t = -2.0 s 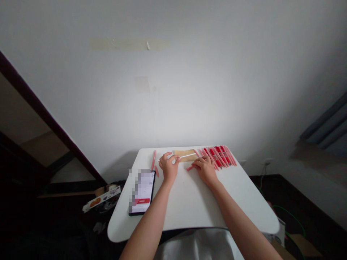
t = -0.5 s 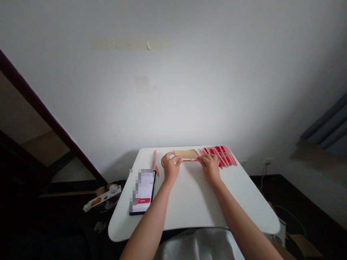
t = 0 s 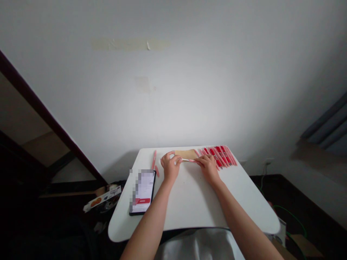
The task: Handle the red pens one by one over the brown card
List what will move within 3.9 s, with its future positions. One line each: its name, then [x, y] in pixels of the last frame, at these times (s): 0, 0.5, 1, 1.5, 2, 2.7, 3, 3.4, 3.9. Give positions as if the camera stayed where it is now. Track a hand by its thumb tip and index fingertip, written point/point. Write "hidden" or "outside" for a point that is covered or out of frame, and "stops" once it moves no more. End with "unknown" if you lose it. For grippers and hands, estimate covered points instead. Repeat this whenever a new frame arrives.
pink pen tip section: [157, 171] [157, 171] [162, 166] [166, 161] [170, 157] [174, 160] [178, 160] [180, 161] [183, 163]
left hand: [180, 160]/[181, 159] [178, 161]/[178, 155] [167, 162]/[169, 161] [166, 163]/[169, 161] [170, 164]/[175, 157] [174, 161]/[173, 161] [180, 161]/[179, 161] [183, 163]/[180, 162] [186, 164]/[185, 164]

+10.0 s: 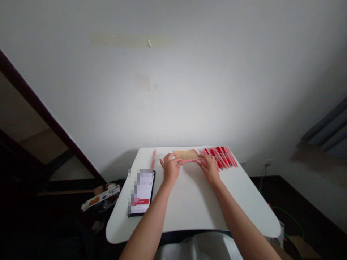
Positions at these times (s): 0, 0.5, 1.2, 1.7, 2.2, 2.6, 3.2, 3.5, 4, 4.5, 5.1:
red pen: [189, 160] [189, 160] [193, 160] [206, 160] [208, 163] [208, 164] [208, 164] [208, 164] [208, 164] [208, 161] [206, 156]
left hand: [182, 162]/[183, 161] [182, 161]/[183, 162] [187, 164]/[186, 162] [187, 165]/[185, 162] [186, 170]/[184, 162] [186, 170]/[184, 162] [186, 170]/[184, 162] [185, 170]/[184, 162] [185, 170]/[185, 162] [182, 167]/[183, 163] [180, 167]/[182, 164]
right hand: [198, 161]/[197, 158] [199, 160]/[197, 160] [200, 158]/[199, 158] [213, 153]/[212, 155] [220, 153]/[215, 161] [221, 154]/[216, 163] [221, 153]/[216, 163] [220, 153]/[215, 163] [221, 153]/[215, 162] [217, 152]/[210, 155] [209, 154]/[205, 155]

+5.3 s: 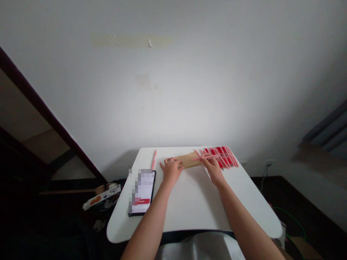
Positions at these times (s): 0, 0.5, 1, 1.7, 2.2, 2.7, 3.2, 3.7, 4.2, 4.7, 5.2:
red pen: [208, 157] [201, 160] [200, 161] [200, 161] [202, 162] [204, 160] [211, 156] [212, 160] [212, 160] [205, 155] [212, 151]
right hand: [203, 157]/[201, 159] [192, 164]/[191, 165] [192, 165]/[193, 167] [194, 165]/[194, 166] [195, 165]/[195, 166] [197, 161]/[196, 162] [206, 157]/[205, 153] [225, 153]/[216, 163] [223, 152]/[213, 162] [204, 156]/[203, 155] [212, 152]/[211, 149]

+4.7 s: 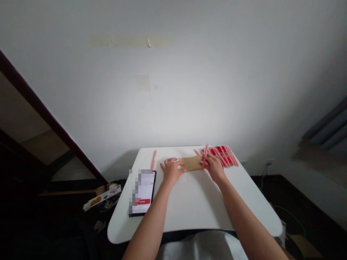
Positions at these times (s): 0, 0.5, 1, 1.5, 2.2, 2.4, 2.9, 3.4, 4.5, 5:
red pen: [205, 155] [212, 151] [212, 155] [212, 156] [214, 157] stops
red pen: [155, 160] [155, 160] [155, 160] [155, 160] [155, 160] [155, 160] [155, 160] [156, 156] [171, 152] [175, 155]
brown card: [191, 163] [192, 163] [191, 163] [189, 161] [183, 155] [181, 154] [182, 154] [183, 154] [187, 158] [185, 155]
left hand: [185, 170]/[183, 165] [184, 171]/[183, 165] [185, 169]/[183, 164] [183, 168]/[181, 163] [175, 161]/[176, 157] [175, 161]/[175, 157] [169, 160]/[166, 154] [165, 160]/[163, 155] [170, 157]/[175, 151] [173, 157]/[177, 152]
right hand: [205, 156]/[203, 155] [212, 152]/[211, 149] [216, 155]/[215, 153] [212, 153]/[213, 152] [192, 164]/[189, 161] [191, 164]/[189, 160] [194, 162]/[192, 157] [196, 161]/[194, 158] [198, 162]/[195, 159] [193, 164]/[190, 159]

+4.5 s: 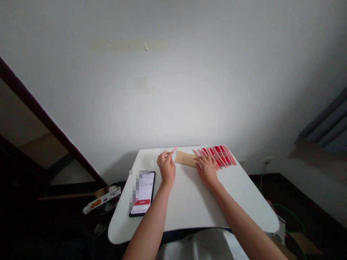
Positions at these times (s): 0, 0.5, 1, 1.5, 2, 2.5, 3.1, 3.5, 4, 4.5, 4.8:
red pen: [170, 154] [174, 157] [178, 157] [184, 161] [186, 161] [187, 161] stops
left hand: [169, 158]/[174, 152] [172, 158]/[175, 154] [173, 158]/[176, 153] [181, 159]/[181, 154] [181, 162]/[181, 160] [181, 162]/[182, 163] [182, 163]/[181, 160] [180, 163]/[181, 164] [182, 165]/[181, 163] [183, 166]/[181, 162] [181, 163]/[181, 164]

